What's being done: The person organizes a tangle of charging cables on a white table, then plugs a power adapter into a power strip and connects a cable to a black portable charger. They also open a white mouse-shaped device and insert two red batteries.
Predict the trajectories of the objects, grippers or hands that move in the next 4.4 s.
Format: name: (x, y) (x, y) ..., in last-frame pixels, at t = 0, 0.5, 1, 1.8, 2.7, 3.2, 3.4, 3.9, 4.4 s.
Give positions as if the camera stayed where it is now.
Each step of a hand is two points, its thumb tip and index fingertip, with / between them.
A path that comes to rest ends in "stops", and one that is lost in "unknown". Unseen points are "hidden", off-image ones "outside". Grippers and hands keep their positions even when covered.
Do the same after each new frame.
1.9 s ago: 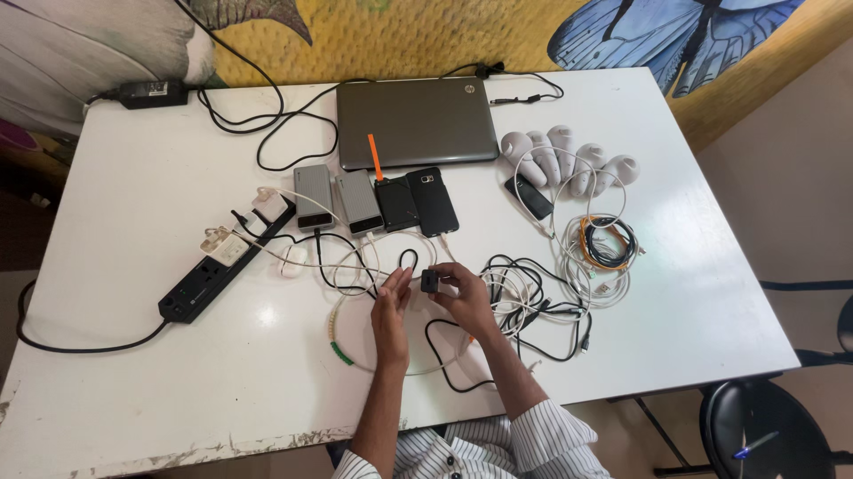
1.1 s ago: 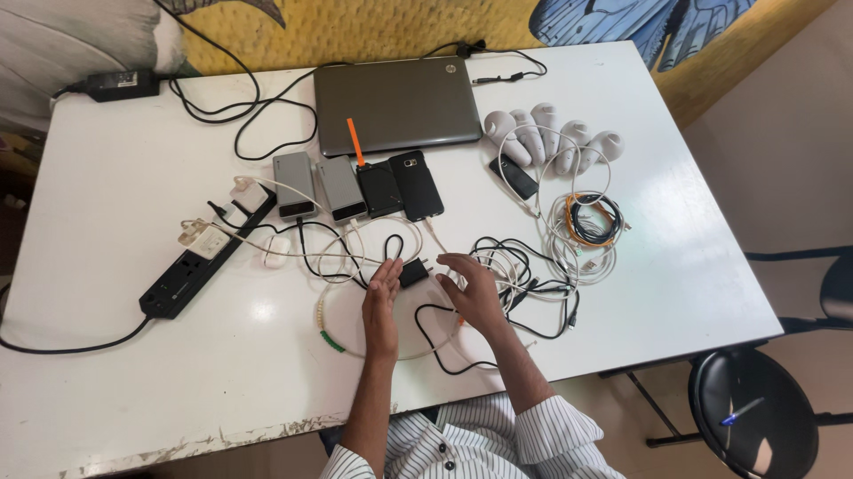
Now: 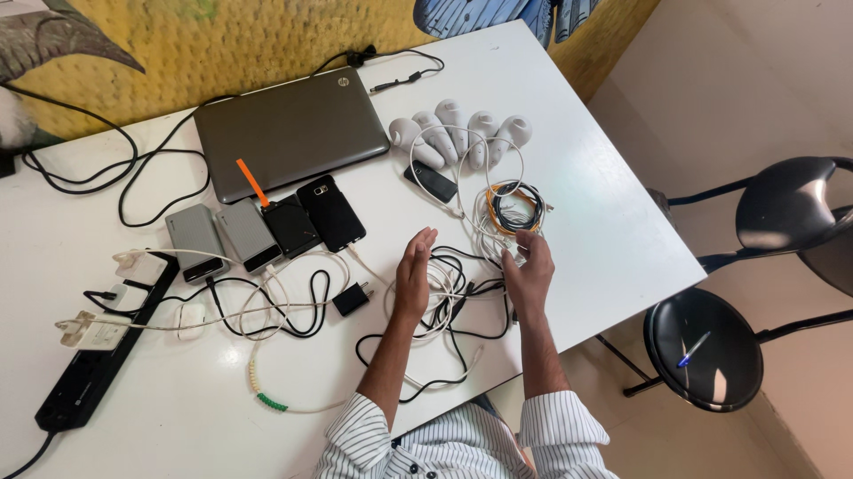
coiled orange cable: (516, 210) (516, 210) (521, 209) (524, 219) (504, 225) (521, 228) (510, 229) (468, 242) (414, 270)
coiled black cable: (516, 208) (516, 208) (516, 208) (516, 208) (463, 261) (449, 243) stops
left hand: (419, 244)/(428, 229) (455, 227)/(464, 219) (461, 228)/(473, 222) (455, 230)/(472, 225) (452, 250)/(450, 239) (430, 248)/(429, 226) (432, 254)/(420, 225) (458, 252)/(450, 236) (396, 287)/(393, 266)
right hand: (505, 249)/(519, 234) (519, 252)/(525, 240) (507, 245)/(516, 236) (534, 238)/(542, 241) (512, 263)/(525, 261) (519, 267)/(532, 265) (510, 269)/(523, 265) (473, 285)/(479, 283) (452, 281)/(462, 274)

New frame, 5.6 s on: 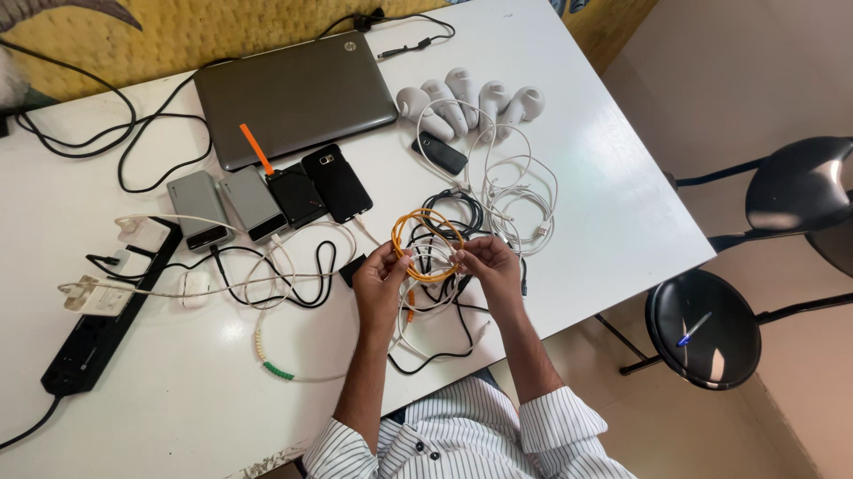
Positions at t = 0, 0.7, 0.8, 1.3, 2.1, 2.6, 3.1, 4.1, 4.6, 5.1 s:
coiled orange cable: (428, 245) (458, 218) (459, 217) (456, 216) (451, 223) stops
white USB cable: (460, 144) (460, 144) (489, 167) (485, 172) (458, 216) (478, 249) (441, 266) (434, 267) (425, 274) (423, 273)
left hand: (405, 257)/(401, 241) (450, 218)/(444, 206) (452, 219)/(446, 210) (447, 223)/(446, 216) (444, 262)/(448, 249) (416, 274)/(427, 267) (357, 260)/(363, 264) (415, 266)/(413, 253) (425, 278)/(413, 258) (412, 271)/(412, 259)
right hand: (463, 253)/(467, 247) (552, 233)/(561, 233) (547, 228)/(556, 230) (522, 237)/(521, 229) (439, 283)/(440, 259) (554, 239)/(535, 210) (556, 235)/(543, 230) (439, 300)/(434, 303) (426, 319)/(423, 320) (422, 318)/(427, 317)

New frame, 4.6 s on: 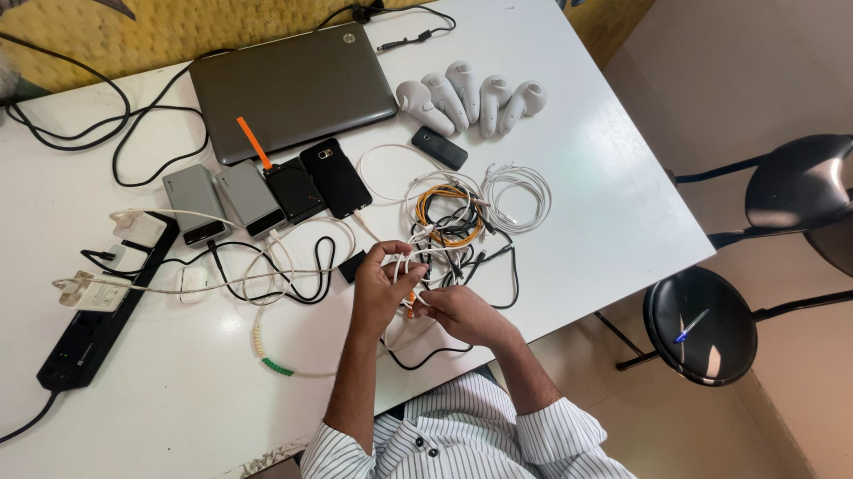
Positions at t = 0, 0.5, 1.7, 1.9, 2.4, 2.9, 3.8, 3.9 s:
white USB cable: (421, 266) (419, 265) (384, 282) (373, 289) (341, 287) (348, 286) (379, 286) (378, 285)
left hand: (422, 270)/(410, 250) (409, 263)/(409, 251) (308, 283)/(310, 275) (306, 287)/(311, 279) (319, 291)/(315, 280) (320, 288)/(322, 279) (351, 276)/(333, 247) (344, 268)/(320, 240)
right hand: (422, 311)/(419, 312) (418, 310)/(423, 309) (511, 225)/(495, 217) (458, 235)/(451, 231) (362, 257)/(370, 261) (371, 245)/(380, 251) (375, 259)/(383, 248) (375, 258)/(381, 249)

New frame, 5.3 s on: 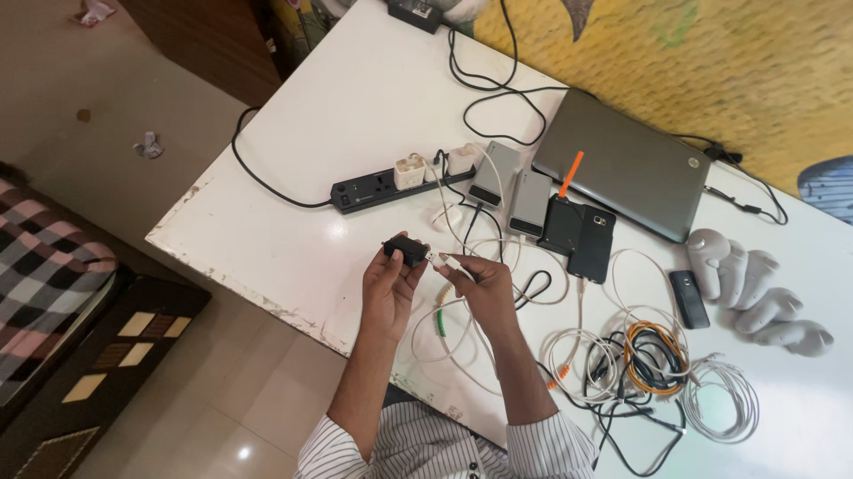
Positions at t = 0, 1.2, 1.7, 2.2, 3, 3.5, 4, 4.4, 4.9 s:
black power adapter: (407, 249) (340, 253) (340, 250) (342, 252) (340, 249) (343, 251) (355, 250) (359, 246) (359, 221)
white USB cable: (437, 313) (367, 283) (363, 285) (362, 289) (366, 291) (365, 290) (375, 287) (375, 281) (366, 255)
left hand: (396, 253)/(406, 236) (328, 255)/(327, 243) (331, 255)/(327, 238) (335, 256)/(328, 237) (325, 257)/(330, 234) (336, 258)/(332, 233) (351, 262)/(341, 238) (363, 258)/(346, 236) (356, 238)/(341, 213)
right hand: (442, 270)/(441, 262) (376, 261)/(365, 247) (383, 261)/(386, 252) (380, 262)/(381, 256) (395, 269)/(391, 249) (394, 267)/(391, 250) (390, 255)/(391, 242) (381, 255)/(382, 239) (385, 229)/(380, 212)

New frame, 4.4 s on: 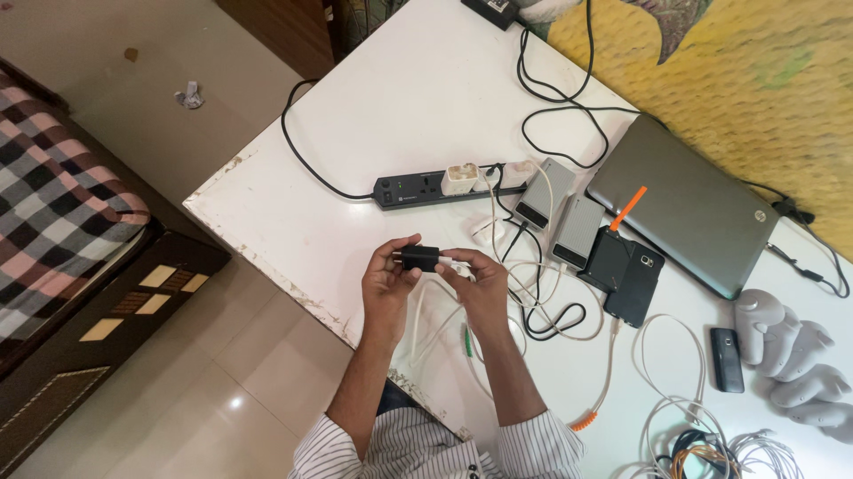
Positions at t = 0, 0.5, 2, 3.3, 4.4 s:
black power adapter: (420, 257) (425, 235) (444, 188) stops
white USB cable: (429, 295) (424, 267) (437, 217) (427, 213) (454, 229)
left hand: (421, 269)/(408, 243) (417, 247)/(406, 218) (389, 222)/(386, 204) (398, 240)/(395, 212) (480, 296)/(487, 280)
right hand: (439, 269)/(443, 253) (449, 243)/(447, 225) (455, 179)/(437, 174) (439, 179)/(431, 156) (539, 291)/(532, 285)

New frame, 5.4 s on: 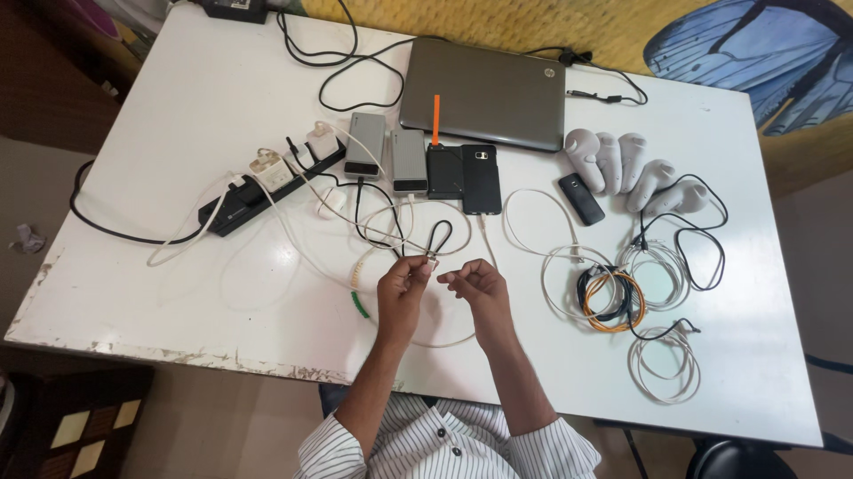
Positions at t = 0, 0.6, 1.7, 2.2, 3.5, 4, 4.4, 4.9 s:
white USB cable: (293, 239) (325, 239) (332, 211) (320, 208) (328, 198) (338, 203) stops
black power bank with orange strap: (444, 173) (444, 173) (444, 173) (447, 173) (476, 242) (460, 258) (455, 259) (457, 265)
left hand: (427, 265)/(432, 262) (456, 279)/(463, 278) (439, 250)/(444, 250) (430, 239)/(433, 235) (421, 252)/(425, 246) (431, 268)/(435, 258) (427, 270)/(430, 257) (431, 263)/(430, 257)
right hand: (450, 276)/(461, 278) (484, 272)/(489, 273) (474, 241)/(480, 243) (425, 195)/(465, 158) (460, 255)/(473, 228) (447, 275)/(451, 240) (445, 279)/(444, 241) (448, 279)/(443, 245)

